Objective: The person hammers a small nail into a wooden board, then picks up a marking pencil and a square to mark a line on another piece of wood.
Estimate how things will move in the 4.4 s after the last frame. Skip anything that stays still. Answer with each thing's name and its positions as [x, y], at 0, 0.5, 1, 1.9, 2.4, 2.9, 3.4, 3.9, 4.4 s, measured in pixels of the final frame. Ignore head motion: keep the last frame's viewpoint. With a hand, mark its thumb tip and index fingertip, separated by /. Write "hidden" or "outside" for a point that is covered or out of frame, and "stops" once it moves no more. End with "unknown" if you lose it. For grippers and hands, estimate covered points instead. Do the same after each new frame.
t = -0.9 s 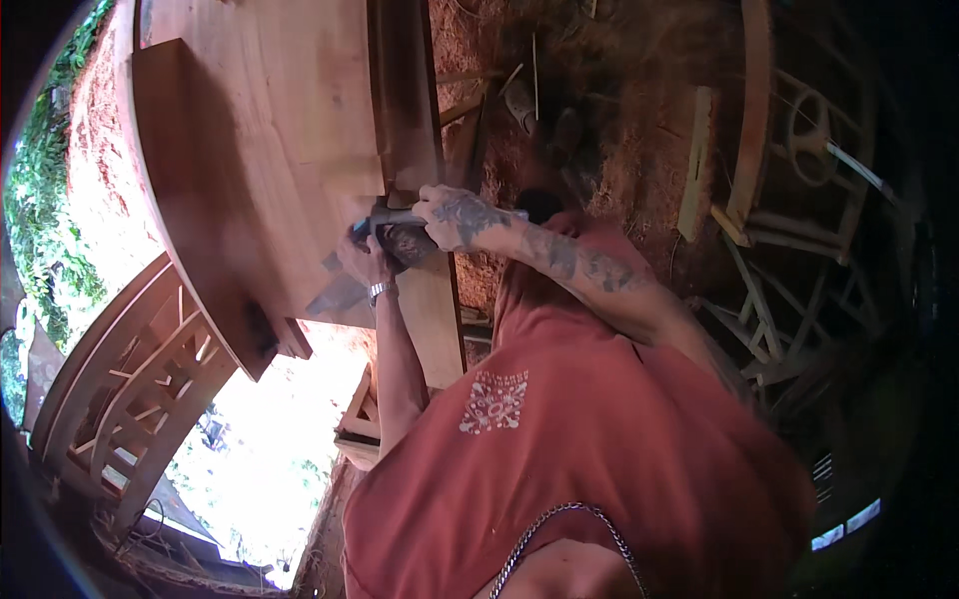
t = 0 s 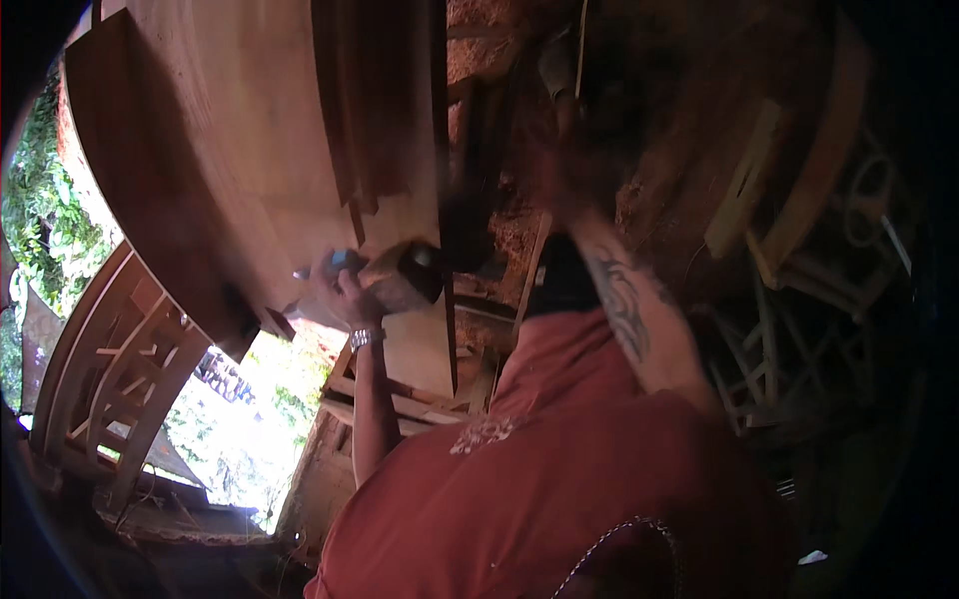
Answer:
dark claw hammer: hidden hidden [195, 185] [150, 159] stops
blue and black marking tool: [336, 262] [338, 263] [339, 270] [336, 270] [338, 269] [336, 267] [338, 268] [339, 270] [306, 273]
left hand: [346, 273]/[333, 253] [346, 280]/[332, 259] [343, 283]/[330, 266] [340, 281]/[332, 261] [341, 282]/[332, 260] [341, 282]/[331, 261] [342, 282]/[332, 260] [348, 283]/[334, 260] [319, 281]/[305, 255]
right hand: [519, 179]/[519, 163] [493, 152]/[496, 149] [302, 230]/[294, 228] [578, 189]/[583, 172] [585, 194]/[590, 177] [583, 201]/[586, 187] [581, 206]/[584, 192] [588, 210]/[593, 196] [587, 219]/[594, 212]

